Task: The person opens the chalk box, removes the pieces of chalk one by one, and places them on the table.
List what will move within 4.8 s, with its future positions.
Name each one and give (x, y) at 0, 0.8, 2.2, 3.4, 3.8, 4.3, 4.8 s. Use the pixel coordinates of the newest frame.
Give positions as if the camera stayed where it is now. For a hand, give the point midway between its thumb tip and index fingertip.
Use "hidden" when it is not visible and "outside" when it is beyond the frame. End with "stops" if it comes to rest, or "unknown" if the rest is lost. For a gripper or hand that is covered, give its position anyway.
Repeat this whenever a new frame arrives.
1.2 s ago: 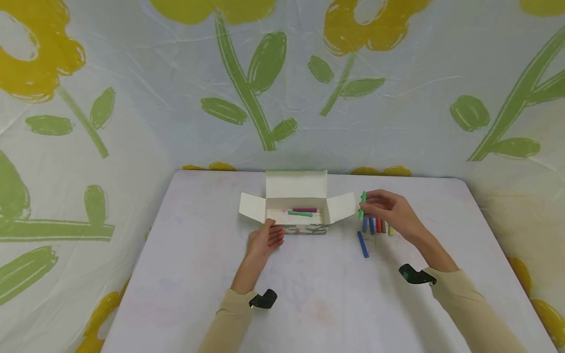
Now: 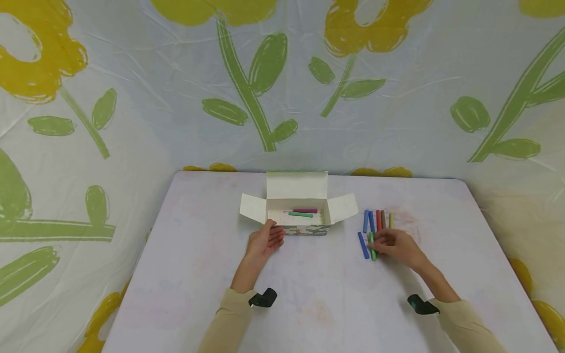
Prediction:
right hand: (381, 243) (385, 218) (318, 204) (303, 228) (304, 227) (304, 213) (325, 200)

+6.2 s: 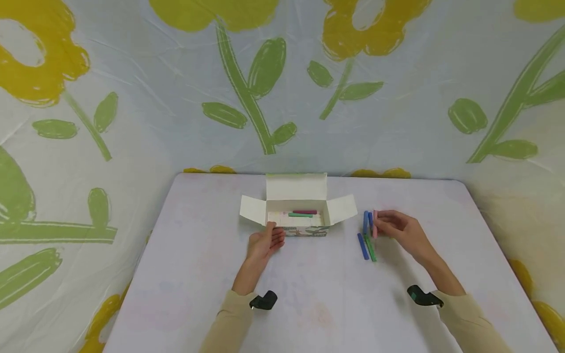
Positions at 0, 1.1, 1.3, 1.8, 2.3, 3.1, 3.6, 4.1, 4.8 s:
pink chalk stick: (375, 226) (378, 250) (378, 251) (377, 246) stops
right hand: (386, 220) (386, 244) (387, 239) (381, 220) (369, 200) (324, 201) (308, 209) (300, 216) unknown

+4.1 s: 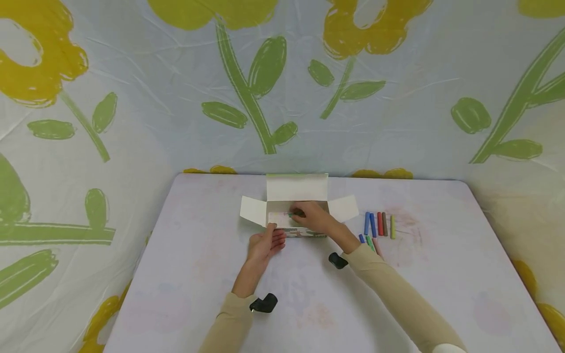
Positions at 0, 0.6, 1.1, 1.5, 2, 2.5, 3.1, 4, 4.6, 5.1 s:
green chalk stick: (294, 216) hidden hidden hidden (300, 209) (318, 206) (345, 201) (390, 229) (392, 251) (389, 246)

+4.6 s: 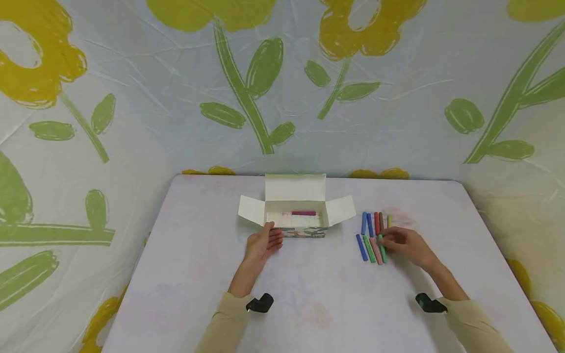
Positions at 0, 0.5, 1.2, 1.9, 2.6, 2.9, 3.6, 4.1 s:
right hand: (390, 238) (389, 232) (383, 205) (349, 192) (316, 205) (312, 212) stops

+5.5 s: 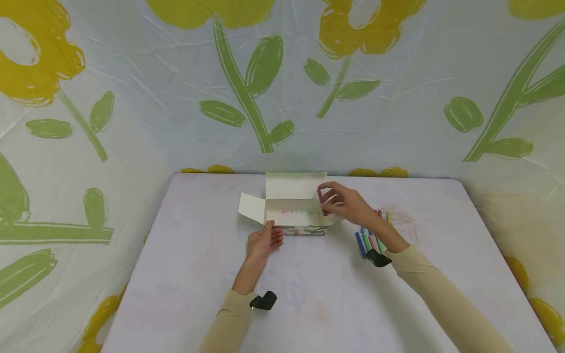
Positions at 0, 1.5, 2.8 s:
magenta chalk stick: (321, 201) (386, 232) (386, 248)
right hand: (329, 198) (396, 228) unknown

